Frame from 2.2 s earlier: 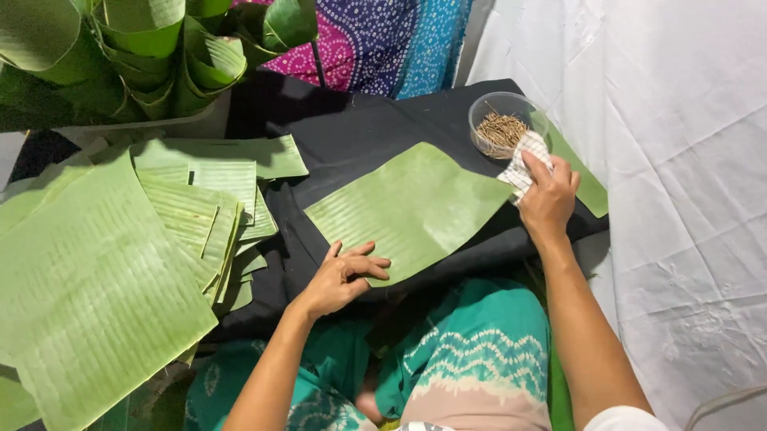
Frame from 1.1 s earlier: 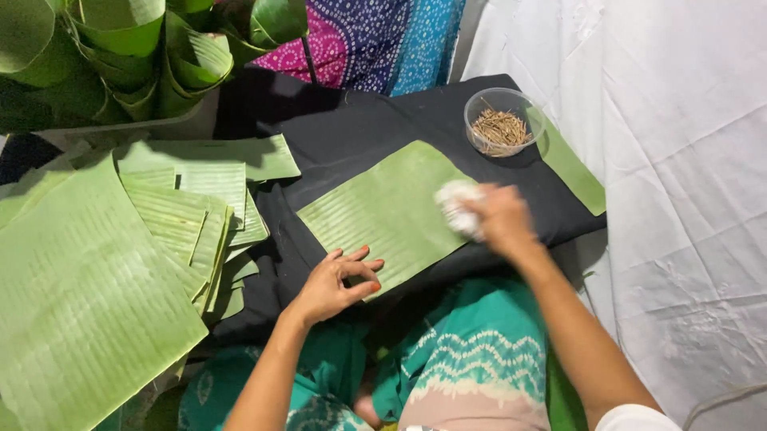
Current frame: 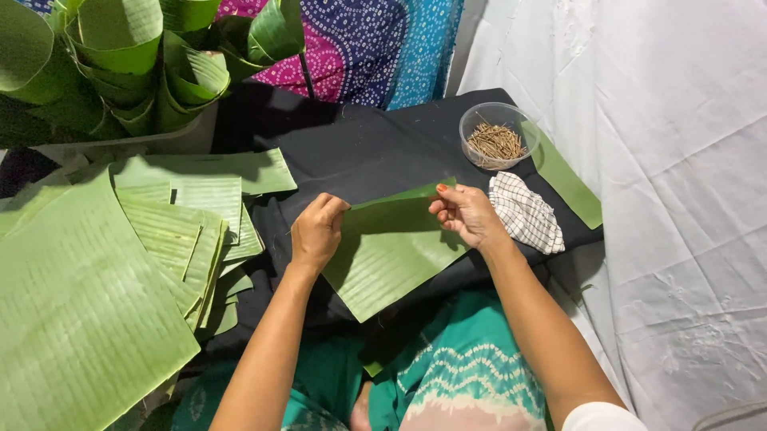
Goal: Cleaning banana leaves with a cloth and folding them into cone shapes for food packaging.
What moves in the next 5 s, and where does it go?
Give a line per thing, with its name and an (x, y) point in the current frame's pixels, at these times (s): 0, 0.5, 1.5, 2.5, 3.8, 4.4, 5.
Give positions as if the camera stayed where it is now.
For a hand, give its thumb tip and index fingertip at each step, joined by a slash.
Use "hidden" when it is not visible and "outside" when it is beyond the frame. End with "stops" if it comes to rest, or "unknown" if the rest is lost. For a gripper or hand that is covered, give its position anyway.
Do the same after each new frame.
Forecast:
banana leaf sheet: (389, 245) (390, 246) (392, 253) (396, 237) (413, 236) (413, 222) (403, 236)
left hand: (341, 209)/(344, 211) (360, 194)/(365, 190) (367, 206)/(376, 201) (347, 216)/(353, 196) (339, 216)/(345, 195) (351, 226)/(352, 210) (370, 273)/(386, 240)
right hand: (441, 185)/(439, 194) (416, 211)/(415, 210) (421, 224)/(418, 233) (429, 226)/(436, 206) (425, 225)/(423, 207) (450, 223)/(441, 202) (427, 212)/(415, 192)

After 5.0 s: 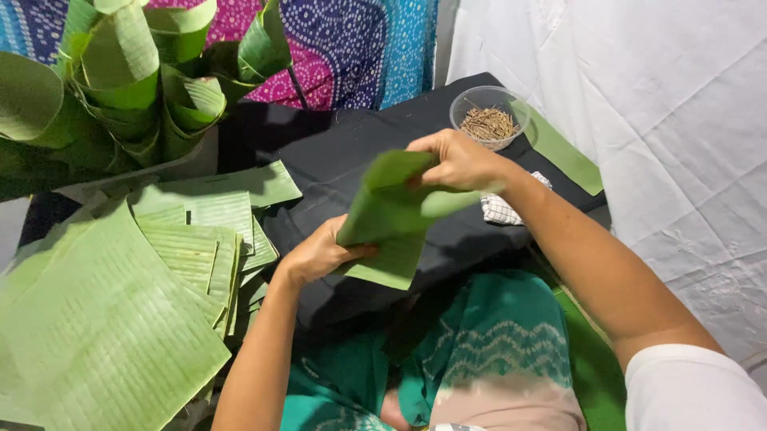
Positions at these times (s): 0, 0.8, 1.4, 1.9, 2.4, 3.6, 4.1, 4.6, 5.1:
banana leaf sheet: (393, 215) (421, 243) (411, 237) (410, 234) (416, 235) (393, 213) (386, 228) (376, 254) (367, 264)
left hand: (369, 255)/(379, 223) (382, 308)/(386, 257) (408, 318)/(399, 242) (393, 286)/(378, 225) (386, 299)/(384, 251) (301, 246)/(301, 214) (285, 214)/(316, 202) (301, 217)/(319, 205) (271, 210)/(290, 220)
right hand: (411, 190)/(397, 172) (426, 187)/(391, 170) (422, 202)/(402, 165) (423, 185)/(397, 129) (424, 173)/(370, 155) (427, 199)/(428, 206) (442, 205)/(434, 218) (402, 236)/(400, 221) (397, 232)/(396, 209)

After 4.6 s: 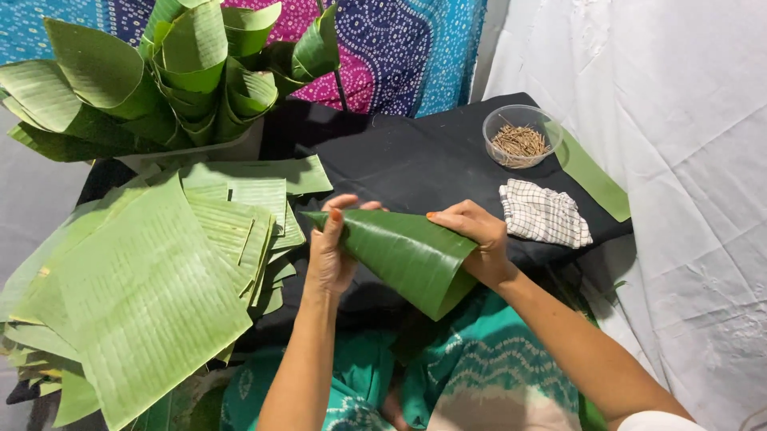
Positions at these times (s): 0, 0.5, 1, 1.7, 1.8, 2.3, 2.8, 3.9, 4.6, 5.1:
banana leaf sheet: (401, 251) (391, 260) (383, 263) (388, 255) (389, 257) (425, 190) (425, 216) (431, 234) (439, 232) (390, 172)
left hand: (335, 207)/(351, 199) (307, 197)/(324, 209) (324, 189)/(322, 201) (341, 207)/(328, 213) (343, 209)/(327, 216) (362, 256)/(319, 202) (354, 242)/(321, 264) (364, 237)/(387, 218) (415, 299)/(422, 254) (427, 243)/(413, 231)
right hand: (428, 237)/(428, 222) (423, 233)/(424, 211) (405, 241)/(393, 223) (417, 225)/(410, 231) (420, 221)/(393, 217) (473, 190)/(466, 183) (465, 221)/(458, 219) (492, 220)/(469, 165) (468, 190)/(469, 188) (416, 237)/(452, 159)

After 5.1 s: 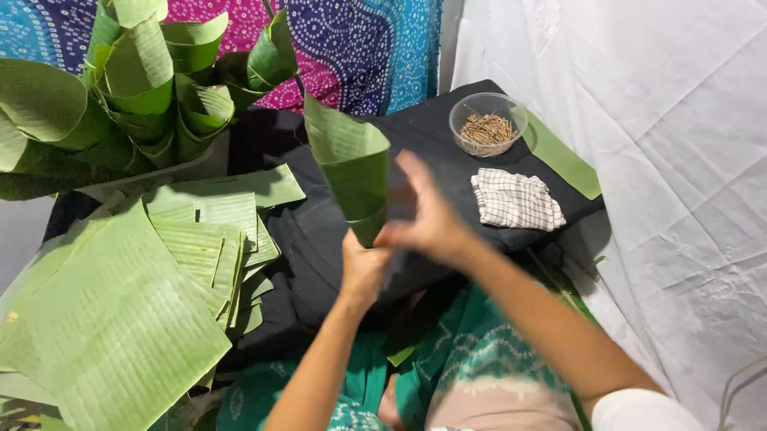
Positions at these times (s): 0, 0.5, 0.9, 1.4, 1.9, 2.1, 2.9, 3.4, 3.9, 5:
banana leaf sheet: (354, 174) (384, 175) (342, 198) (358, 203) (355, 210) (350, 211) (361, 168) (352, 167) (354, 147) (350, 149)
left hand: (400, 240)/(384, 230) (400, 280)/(381, 273) (374, 242)/(353, 202) (358, 204)/(315, 182) (389, 222)/(383, 216) (375, 219)/(368, 217) (382, 182)/(374, 171) (377, 173)/(372, 169) (358, 157)/(352, 151) (361, 156)/(354, 151)
right hand: (378, 237)/(409, 154) (362, 232)/(367, 216) (363, 255)/(371, 213) (422, 220)/(406, 197) (407, 216)/(388, 192) (404, 230)/(389, 199) (417, 176)/(414, 172) (412, 169)/(410, 161) (467, 118)/(464, 116) (461, 131)/(464, 134)

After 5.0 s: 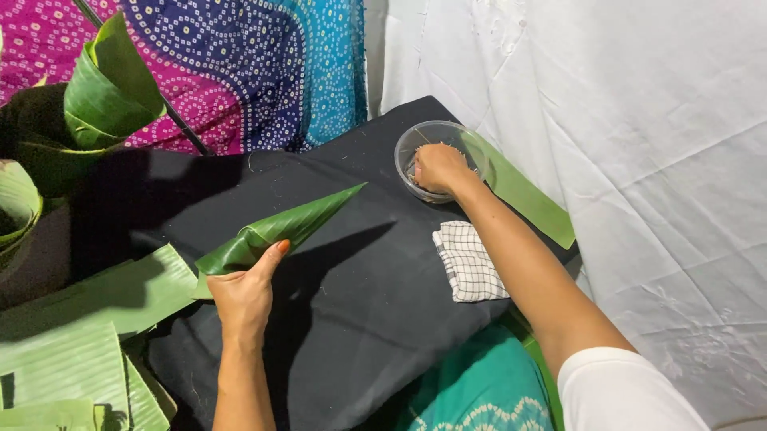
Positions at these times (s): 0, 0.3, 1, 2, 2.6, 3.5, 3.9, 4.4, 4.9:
banana leaf sheet: (270, 237) (272, 236) (271, 231) (266, 233) (275, 230) (281, 230) (277, 233) (266, 242) (256, 246)
small wooden pin: hidden (422, 165) (311, 219) (292, 235) (301, 233) (300, 240) (300, 238) hidden hidden
left hand: (288, 246)/(276, 239) (286, 248)/(273, 240) (285, 242)/(270, 237) (286, 244)/(271, 240) (286, 246)/(276, 239) (294, 245)/(282, 237) (291, 244)/(279, 236) (290, 251)/(282, 241) (253, 245)/(246, 240)
right hand: (421, 173)/(425, 176) (425, 162)/(429, 162) (328, 219)/(313, 213) (307, 233)/(295, 235) (308, 236)/(304, 232) (305, 228)/(301, 234) (311, 231)/(303, 235) (302, 246)/(300, 224) (329, 240)/(328, 234)

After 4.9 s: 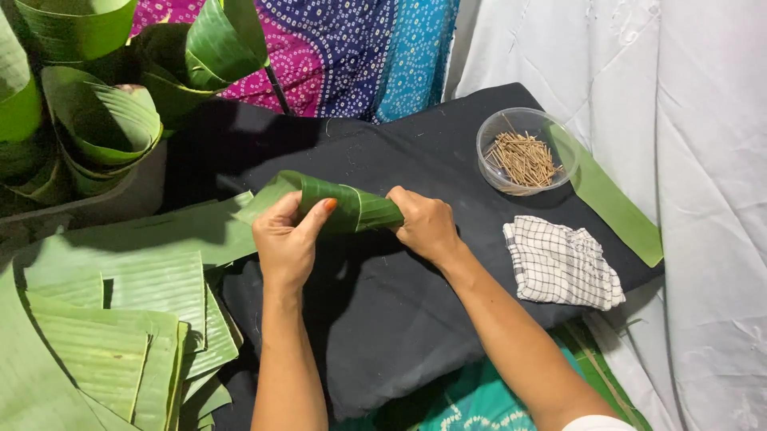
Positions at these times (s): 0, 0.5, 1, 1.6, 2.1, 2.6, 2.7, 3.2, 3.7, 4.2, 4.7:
banana leaf sheet: (330, 206) (330, 198) (337, 178) (325, 188) (248, 327) (385, 419) (383, 410) (399, 364) (376, 382) (371, 389) (366, 392)
left hand: (332, 202)/(327, 197) (346, 209)/(336, 204) (326, 200)/(318, 199) (375, 229)/(248, 172) (386, 373)/(336, 310) outside/(337, 386) outside/(339, 380) outside/(348, 411) outside outside outside
right hand: (392, 213)/(394, 207) (397, 206)/(384, 191) (396, 211)/(396, 197) (352, 292)/(366, 286) outside/(377, 390) outside outside (414, 398)/(415, 349) (421, 411)/(421, 393) (395, 389)/(402, 372) (444, 367)/(451, 365)

